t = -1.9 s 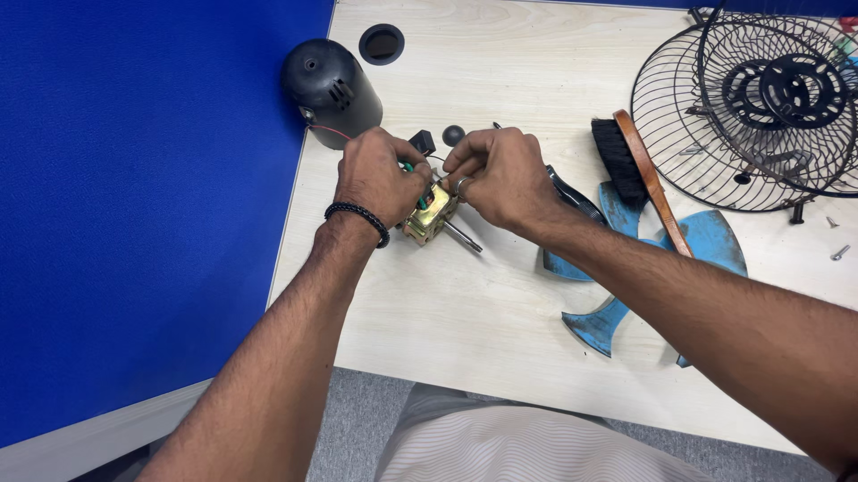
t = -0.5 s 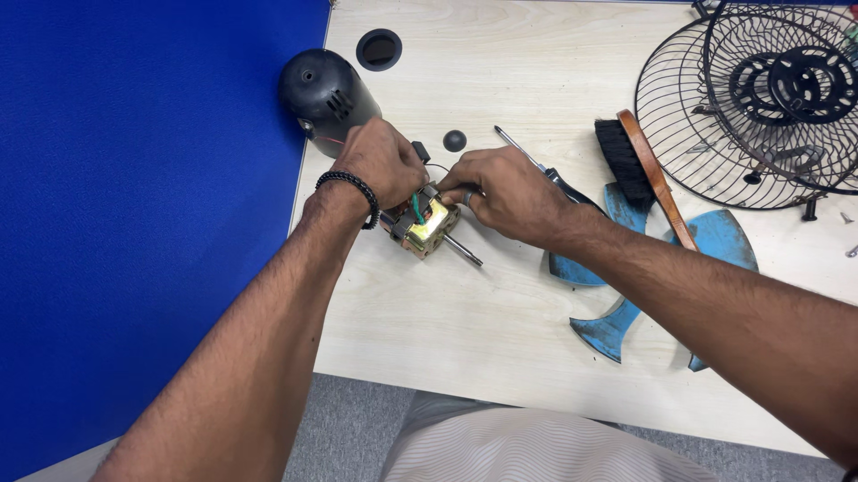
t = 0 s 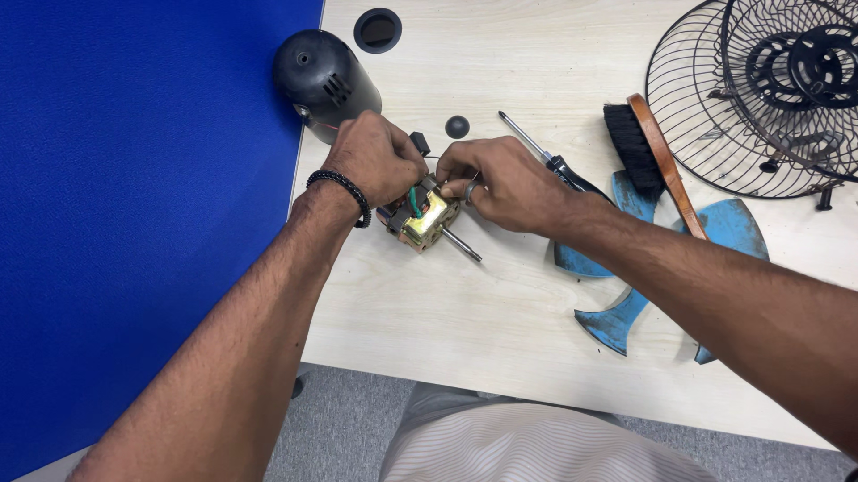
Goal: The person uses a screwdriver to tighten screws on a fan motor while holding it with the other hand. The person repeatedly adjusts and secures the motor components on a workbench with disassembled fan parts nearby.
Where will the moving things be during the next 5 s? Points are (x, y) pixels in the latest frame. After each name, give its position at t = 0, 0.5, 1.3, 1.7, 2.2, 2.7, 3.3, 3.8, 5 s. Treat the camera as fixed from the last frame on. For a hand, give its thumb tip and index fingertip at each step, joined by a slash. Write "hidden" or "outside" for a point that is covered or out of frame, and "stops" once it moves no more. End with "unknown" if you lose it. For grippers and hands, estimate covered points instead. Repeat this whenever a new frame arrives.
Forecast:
brass fan motor with shaft and capacitor: (421, 214) (422, 202) (421, 208) (426, 209) (425, 215) (421, 221) (425, 224) (418, 227) (423, 235)
left hand: (410, 172)/(418, 171) (453, 228)/(422, 174) (441, 235)/(426, 181) (439, 240)/(428, 183) (426, 179)/(429, 177) (424, 178)/(430, 176) (415, 193)/(411, 181) (414, 191)/(408, 184) (419, 197)/(410, 192)
right hand: (444, 193)/(444, 183) (462, 193)/(447, 183) (454, 203)/(447, 197) (454, 209)/(443, 186) (465, 212)/(460, 200) (459, 216)/(457, 213) (453, 227)/(453, 219) (444, 227)/(449, 217) (442, 218)/(437, 198)

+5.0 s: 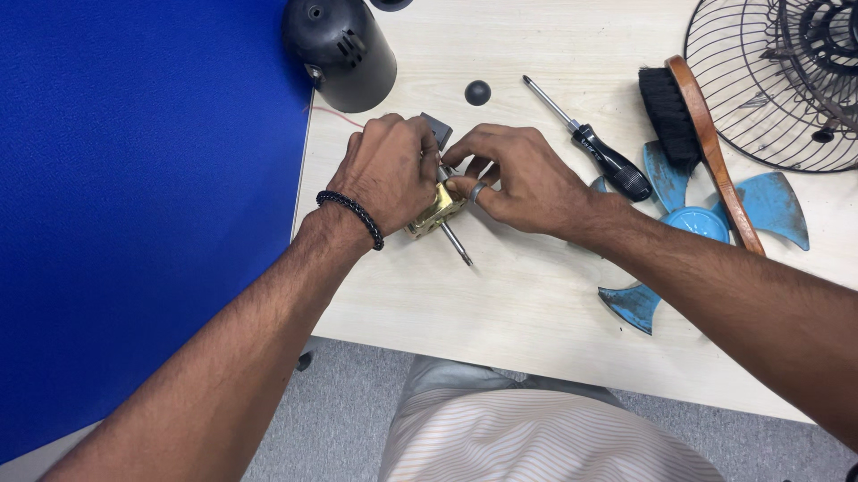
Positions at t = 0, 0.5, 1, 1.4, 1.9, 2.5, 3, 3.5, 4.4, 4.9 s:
brass fan motor with shaft and capacitor: (434, 204) (434, 202) (432, 188) (431, 184) (433, 177) (432, 171) (427, 164) stops
black-handled screwdriver: (583, 134) (583, 134) (583, 134) (583, 134) (583, 134) (574, 132) (527, 216) (512, 218) stops
left hand: (431, 161)/(421, 156) (420, 163)/(421, 154) (460, 221)/(433, 155) (452, 208)/(432, 155) (446, 193)/(423, 140) (447, 188)/(422, 145) (446, 183)/(417, 138) (444, 182)/(416, 139) (445, 183)/(419, 140) (447, 183)/(422, 144)
right hand: (456, 186)/(451, 163) (464, 178)/(452, 162) (459, 180)/(454, 161) (454, 174)/(445, 156) (446, 170)/(442, 147) (570, 170)/(598, 130) (542, 237)/(541, 215) (524, 241)/(521, 226) (521, 240)/(518, 228) (521, 251)/(532, 234)

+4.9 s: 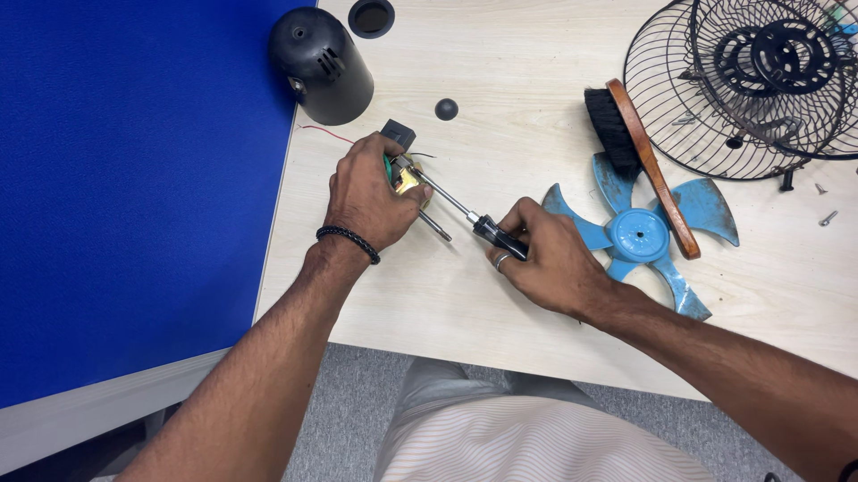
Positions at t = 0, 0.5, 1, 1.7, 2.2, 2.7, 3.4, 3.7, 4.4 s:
black-handled screwdriver: (484, 225) (481, 229) (482, 231) (490, 219) (486, 203) (489, 197) (487, 200) (486, 201) (487, 193)
right hand: (496, 255)/(505, 240) (483, 255)/(490, 253) (482, 259)/(493, 260) (491, 240)/(499, 251) (493, 225)/(498, 235) (501, 217)/(511, 225) (503, 215)/(488, 240) (498, 231)/(507, 231) (509, 202)/(499, 233)

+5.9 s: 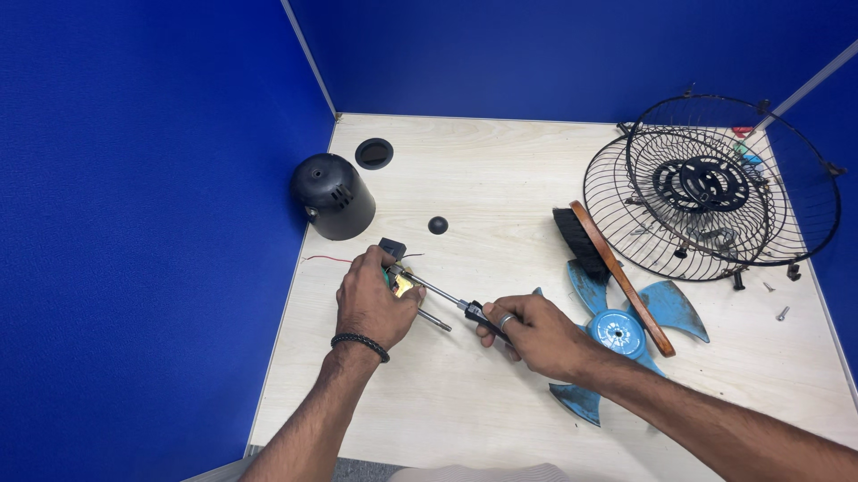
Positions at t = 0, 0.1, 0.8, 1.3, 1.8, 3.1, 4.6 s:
right hand: (482, 308)/(483, 341) (486, 315)/(489, 343) (482, 319)/(486, 327) (483, 318)/(493, 347) (485, 340)/(486, 336) (485, 314)/(478, 340) (465, 326)/(483, 353)

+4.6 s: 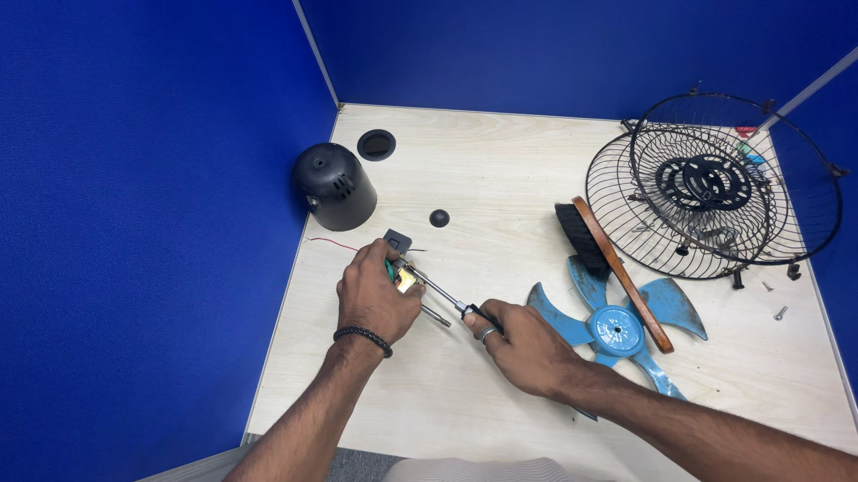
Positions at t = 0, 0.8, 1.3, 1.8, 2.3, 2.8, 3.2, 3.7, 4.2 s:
brass fan motor with shaft and capacitor: (404, 277) (404, 275) (409, 277) (406, 292) (399, 293) (422, 261) (423, 262) (413, 271) (415, 275)
black-handled screwdriver: (471, 313) (470, 312) (489, 306) (517, 285) (523, 274) (534, 260) (528, 264) (520, 278) (519, 282)
left hand: (418, 292)/(399, 264) (416, 292)/(397, 259) (421, 291)/(394, 253) (413, 286)/(388, 250) (421, 290)/(398, 260) (443, 276)/(413, 249) (445, 280)/(411, 254) (431, 307)/(392, 268) (432, 301)/(407, 259)
right hand: (467, 320)/(485, 347) (473, 313)/(481, 344) (491, 311)/(504, 335) (516, 302)/(530, 310) (526, 299)/(543, 292) (533, 285)/(549, 280) (529, 290)/(544, 283) (525, 304)/(540, 293) (531, 311)/(541, 286)

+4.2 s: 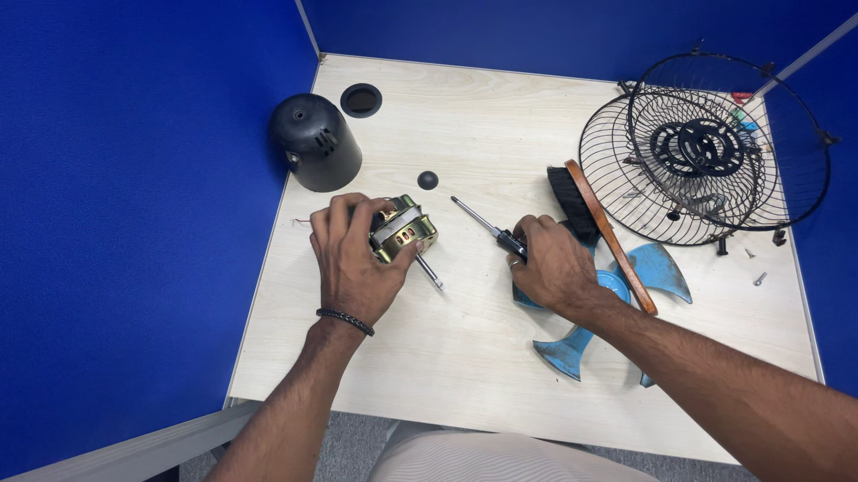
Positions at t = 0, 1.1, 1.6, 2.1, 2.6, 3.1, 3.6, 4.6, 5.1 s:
brass fan motor with shaft and capacitor: (398, 230) (380, 242) stops
stacked black wire fan grilles: (698, 147) (698, 147) (698, 147) (698, 147) (698, 147) (726, 133) (723, 142) (713, 147) (712, 148)
wooden brush with black bristles: (594, 220) (594, 220) (594, 220) (594, 220) (594, 220) (594, 220) (594, 220) (599, 240) (577, 253)
blue five-blade fan propeller: (602, 293) (602, 293) (602, 293) (602, 293) (602, 293) (602, 293) (602, 293) (596, 310) (576, 328)
left hand: (417, 253)/(392, 209) (443, 223)/(435, 199) (650, 221)/(646, 218) (660, 191)/(631, 208) (672, 168)/(626, 202) (672, 171)/(683, 178) (656, 186)/(671, 187) (637, 168)/(647, 179) (641, 172)/(641, 181)
right hand: (515, 266)/(525, 242) (615, 220)/(616, 222) (703, 260)/(703, 256) (722, 246)/(707, 243) (716, 256)/(712, 243) (672, 239)/(678, 223) (667, 241)/(657, 209) (615, 249)/(615, 235) (595, 266)/(591, 245)

